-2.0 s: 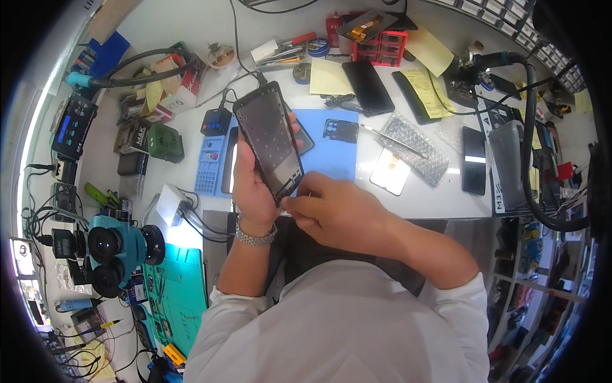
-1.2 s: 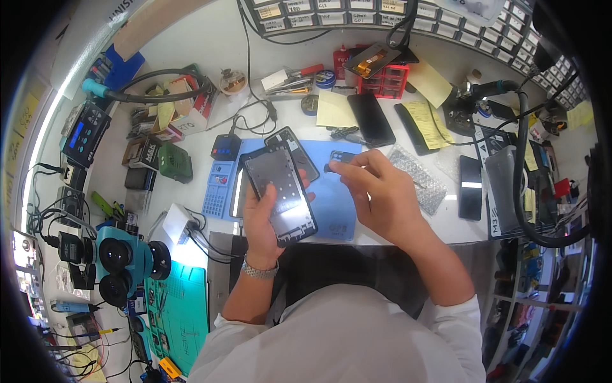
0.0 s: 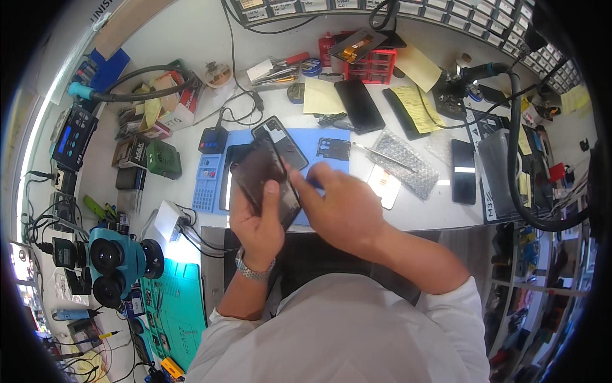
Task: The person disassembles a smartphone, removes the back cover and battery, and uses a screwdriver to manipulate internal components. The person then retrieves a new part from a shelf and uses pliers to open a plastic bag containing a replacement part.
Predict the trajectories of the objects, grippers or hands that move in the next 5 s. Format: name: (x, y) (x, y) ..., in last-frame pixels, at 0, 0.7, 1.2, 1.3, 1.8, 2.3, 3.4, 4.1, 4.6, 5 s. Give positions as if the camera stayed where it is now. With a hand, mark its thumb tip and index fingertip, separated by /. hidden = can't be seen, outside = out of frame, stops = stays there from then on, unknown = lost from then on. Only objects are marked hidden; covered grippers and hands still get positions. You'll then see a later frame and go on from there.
opened smartphone chassis: (266, 182) (259, 182) (254, 181) (261, 184) (260, 188) (300, 202) (249, 177) (281, 182) (303, 197) (314, 217)
blue-handled cleaning tool: (316, 186) (315, 222) (314, 197) (330, 195) (329, 194) (337, 164) (330, 202) (324, 216) (313, 227) (332, 173)
left hand: (274, 185)/(264, 161) (265, 182)/(247, 157) (252, 172)/(242, 155) (261, 176)/(251, 157) (264, 186)/(254, 167) (307, 206)/(300, 181) (254, 175)/(242, 154) (250, 169)/(286, 153) (277, 180)/(312, 171) (286, 194)/(316, 185)
right hand: (310, 198)/(299, 172) (312, 235)/(300, 214) (322, 211)/(315, 195) (314, 205)/(309, 190) (308, 202)/(307, 186) (322, 175)/(316, 156) (331, 210)/(324, 203) (312, 229)/(304, 223) (308, 240)/(293, 233) (321, 202)/(318, 183)

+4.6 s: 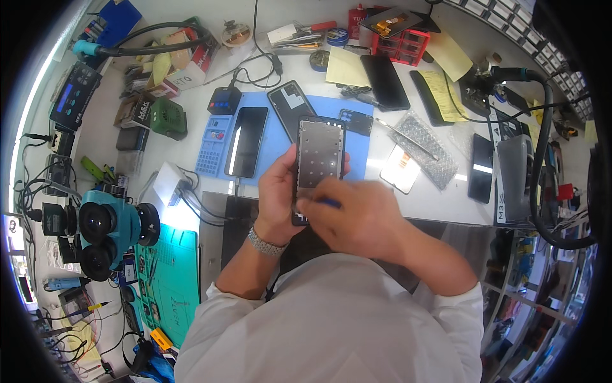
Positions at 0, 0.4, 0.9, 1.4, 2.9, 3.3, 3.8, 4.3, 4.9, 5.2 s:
opened smartphone chassis: (319, 169) (329, 191) (327, 193) (307, 157) (334, 178) (346, 173) stops
blue-handled cleaning tool: (328, 202) (355, 147) (358, 154) (328, 211) (461, 151) stops
bubble wrap sleeve: (425, 148) (425, 148) (425, 148) (425, 148) (424, 148) (454, 143) (400, 146) (313, 114) (245, 125) (245, 125)
replacement screen with orange flex cable: (425, 148) (425, 148) (425, 148) (425, 148) (424, 149) (454, 143) (402, 149) (393, 128) (386, 146) (391, 170)
left hand: (293, 147)/(332, 142) (302, 163)/(335, 157) (295, 168)/(331, 157) (274, 150)/(313, 135) (347, 164)/(340, 151) (355, 168)/(344, 139) (349, 147)/(353, 131) (262, 122)/(261, 112) (317, 165)/(333, 148) (329, 168)/(347, 150)
right hand: (321, 216)/(307, 207) (340, 176)/(339, 156) (339, 170)/(337, 155) (319, 214)/(309, 198) (440, 171)/(455, 163) (469, 161)/(484, 158) (448, 158)/(452, 145) (445, 133)/(438, 127) (443, 142)/(443, 138) (441, 160)/(446, 162)

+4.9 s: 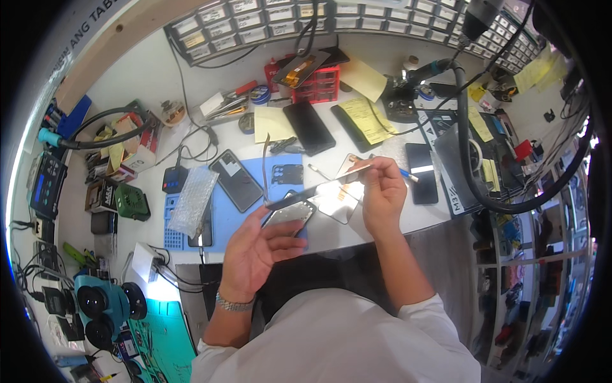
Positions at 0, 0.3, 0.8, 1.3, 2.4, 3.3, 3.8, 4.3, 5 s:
opened smartphone chassis: (287, 215) (287, 215) (287, 215) (287, 222) (256, 196) (257, 197) (254, 195) (263, 199) (260, 201)
replacement screen with orange flex cable: (318, 188) (327, 209) (332, 213) (369, 193) (323, 206) (322, 204) (320, 203) (336, 188) (338, 186)
left hand: (258, 225)/(270, 205) (268, 224)/(282, 203) (297, 234)/(285, 204) (295, 250)/(268, 198) (259, 231)/(237, 189) (284, 241)/(238, 189) (282, 240)/(235, 188) (282, 245)/(242, 189) (279, 250)/(239, 190)
right hand: (366, 168)/(366, 164) (366, 187)/(371, 187) (333, 244)/(343, 162) (352, 229)/(375, 162) (324, 250)/(332, 180) (323, 248)/(332, 176) (322, 248)/(331, 176) (321, 234)/(345, 155) (322, 221)/(355, 149)

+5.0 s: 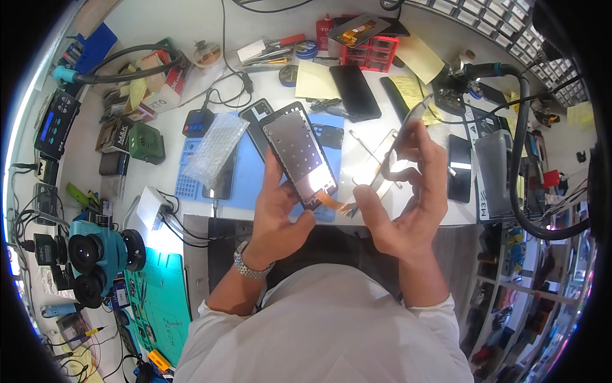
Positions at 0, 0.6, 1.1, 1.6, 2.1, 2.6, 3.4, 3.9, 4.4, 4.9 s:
opened smartphone chassis: (298, 154) (295, 148) (302, 145) (296, 146) (286, 133) (322, 128) (310, 135) (305, 131) (272, 141) (278, 136)
replacement screen with orange flex cable: (392, 155) (375, 143) (345, 147) (324, 149) (289, 133) (321, 124) (310, 133) (303, 132) hidden hidden
left hand: (306, 212)/(273, 138) (307, 204)/(268, 133) (309, 208)/(278, 131) (313, 211)/(284, 136) (293, 175)/(264, 132) (321, 152)/(304, 109) (321, 161)/(291, 116) (309, 157)/(269, 120) (266, 158)/(279, 117) (305, 193)/(284, 120)
right hand: (366, 189)/(419, 119) (343, 186)/(393, 117) (326, 186)/(367, 118) (311, 187)/(347, 119) (304, 166)/(326, 137) (349, 163)/(349, 147) (338, 178)/(339, 161) (336, 179)/(344, 159) (324, 188)/(318, 167) (329, 186)/(320, 175)

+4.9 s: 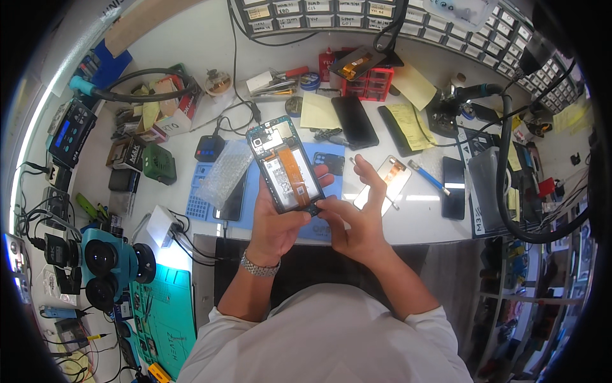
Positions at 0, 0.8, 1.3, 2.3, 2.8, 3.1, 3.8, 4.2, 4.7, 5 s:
opened smartphone chassis: (286, 168) (285, 176) (296, 190) (323, 205) (318, 208) (322, 209) (318, 212) (313, 213) (312, 208) (306, 207)
left hand: (310, 218)/(291, 153) (310, 215)/(289, 160) (310, 209)/(297, 180) (328, 233)/(321, 199) (327, 232)/(317, 199) (328, 235)/(322, 202) (325, 235)/(322, 208) (321, 234)/(317, 205) (320, 233)/(316, 202) (313, 234)/(308, 203)
right hand: (331, 212)/(323, 203) (332, 213)/(317, 207) (332, 204)/(339, 180) (328, 199)/(324, 193) (323, 201)/(319, 191) (325, 202)/(321, 193) (331, 213)/(326, 207) (331, 210)/(325, 202) (328, 219)/(315, 202) (320, 218)/(306, 203)

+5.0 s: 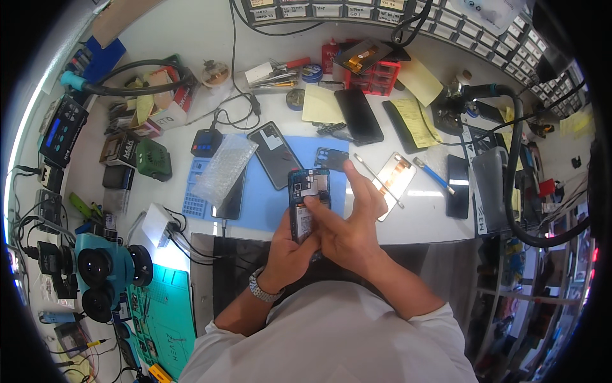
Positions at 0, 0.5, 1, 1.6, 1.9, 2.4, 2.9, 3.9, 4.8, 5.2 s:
opened smartphone chassis: (309, 206) (253, 210) (260, 211) (285, 202) (287, 200) (286, 199) (285, 200) (258, 207) (270, 183) (279, 187)
small black speaker cover: (331, 129) (331, 129) (331, 129) (331, 129) (331, 129) (331, 129) (331, 129) (331, 129) (300, 207) (305, 218)
left hand: (316, 234)/(312, 201) (258, 217)/(251, 195) (258, 217)/(246, 196) (282, 216)/(281, 188) (275, 214)/(281, 190) (271, 211)/(282, 193) (272, 211)/(280, 193) (255, 216)/(239, 191) (296, 224)/(263, 172) (298, 234)/(271, 175)
right hand: (324, 218)/(311, 202) (293, 166)/(294, 158) (287, 163)/(291, 156) (294, 208)/(297, 198) (292, 215)/(293, 208) (290, 223)/(289, 216) (292, 225)/(289, 220) (346, 160)/(345, 149) (329, 200)/(310, 195) (325, 209)/(305, 210)

